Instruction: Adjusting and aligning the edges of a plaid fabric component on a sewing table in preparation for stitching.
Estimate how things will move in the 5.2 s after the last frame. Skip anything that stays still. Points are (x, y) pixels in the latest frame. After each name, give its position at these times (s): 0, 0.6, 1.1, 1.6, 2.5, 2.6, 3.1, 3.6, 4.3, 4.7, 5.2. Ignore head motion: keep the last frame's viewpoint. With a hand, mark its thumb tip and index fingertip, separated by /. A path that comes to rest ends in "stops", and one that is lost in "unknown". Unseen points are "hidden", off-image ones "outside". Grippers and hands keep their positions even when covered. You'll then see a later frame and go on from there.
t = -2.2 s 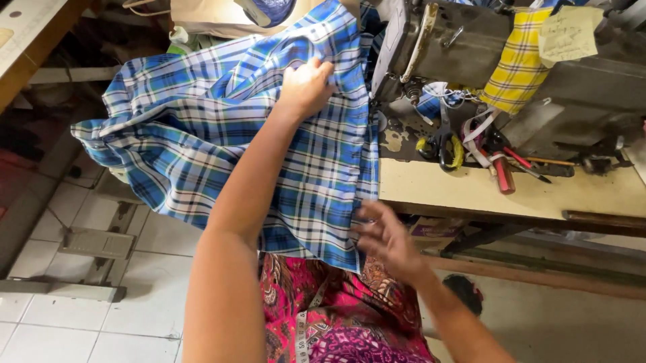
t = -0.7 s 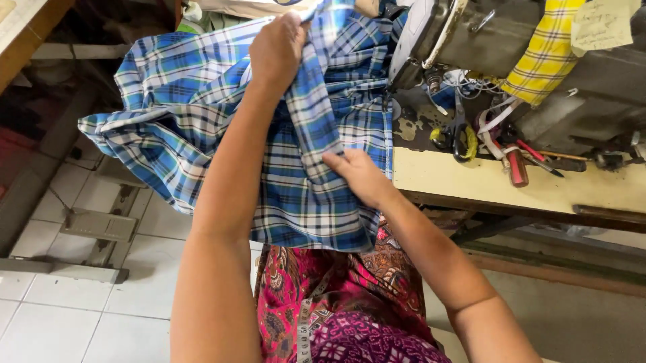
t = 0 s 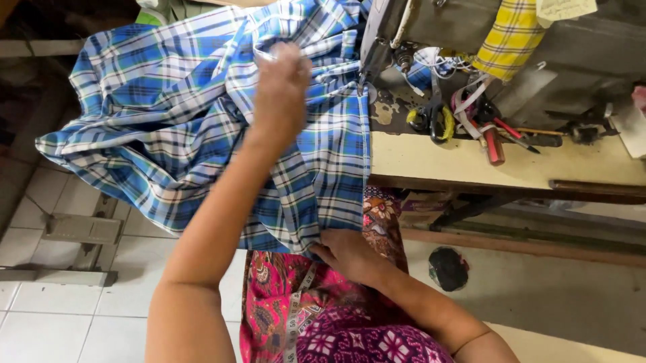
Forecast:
blue and white plaid garment: (232, 126) (236, 126) (232, 134) (248, 124) (244, 123) (245, 122) (255, 120) (243, 109) (243, 98) stops
left hand: (290, 87)/(304, 72) (348, 154)/(352, 142) (294, 119)/(291, 97) (369, 186)/(360, 164) (366, 189)/(357, 159) (354, 172)/(341, 139) (274, 115)/(259, 85) (344, 166)/(347, 161) (352, 173)/(355, 165) (353, 175)/(358, 163) (360, 159)/(361, 148)
right hand: (313, 251)/(330, 254) (348, 222)/(361, 202) (360, 230)/(367, 219) (368, 235)/(365, 226) (378, 169)/(369, 163) (381, 172)/(369, 164) (360, 181)/(354, 159) (362, 183)/(352, 158) (359, 128)/(362, 107) (362, 127)/(365, 108) (361, 122)/(363, 108)

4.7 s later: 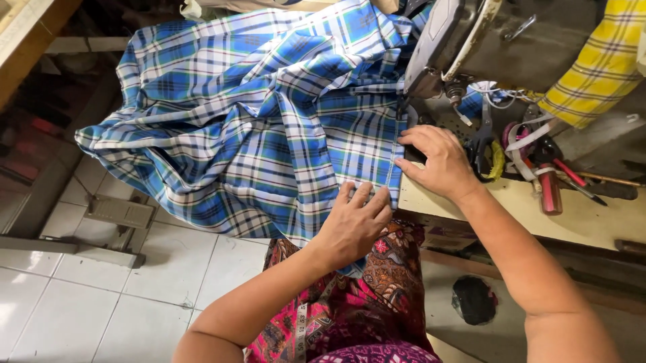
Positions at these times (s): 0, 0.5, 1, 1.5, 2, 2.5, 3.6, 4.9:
blue and white plaid garment: (271, 121) (271, 120) (270, 120) (270, 121) (312, 119) (259, 121) (265, 134) (259, 141)
left hand: (380, 217)/(387, 206) (389, 201)/(392, 188) (393, 183)/(393, 172) (393, 168)/(393, 158) (416, 170)/(419, 153) (378, 227)/(387, 219) (156, 201)/(151, 147) (363, 173)/(385, 145)
right hand: (395, 161)/(401, 141) (395, 155)/(399, 141) (396, 153)/(398, 138) (399, 148)/(398, 138) (418, 166)/(412, 155) (387, 155)/(380, 155) (378, 210)/(369, 160) (289, 313)/(302, 328)

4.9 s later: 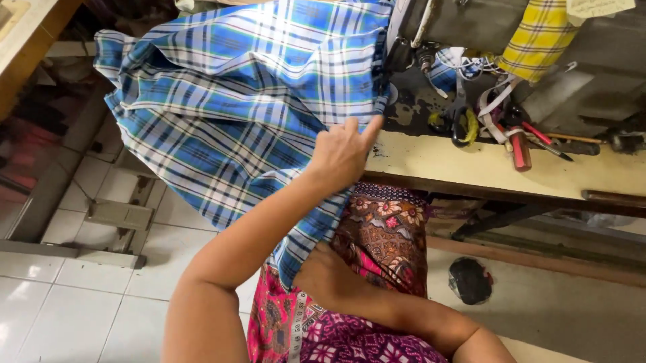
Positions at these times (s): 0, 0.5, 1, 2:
blue and white plaid garment: (262, 116) (262, 124) (268, 143) (255, 134)
left hand: (360, 144)/(378, 116) (186, 153)/(181, 129) (298, 78)/(323, 48) (365, 190)/(363, 166)
right hand: (298, 278)/(311, 291) (303, 271)/(290, 261) (306, 269)/(312, 280) (313, 282)/(306, 282)

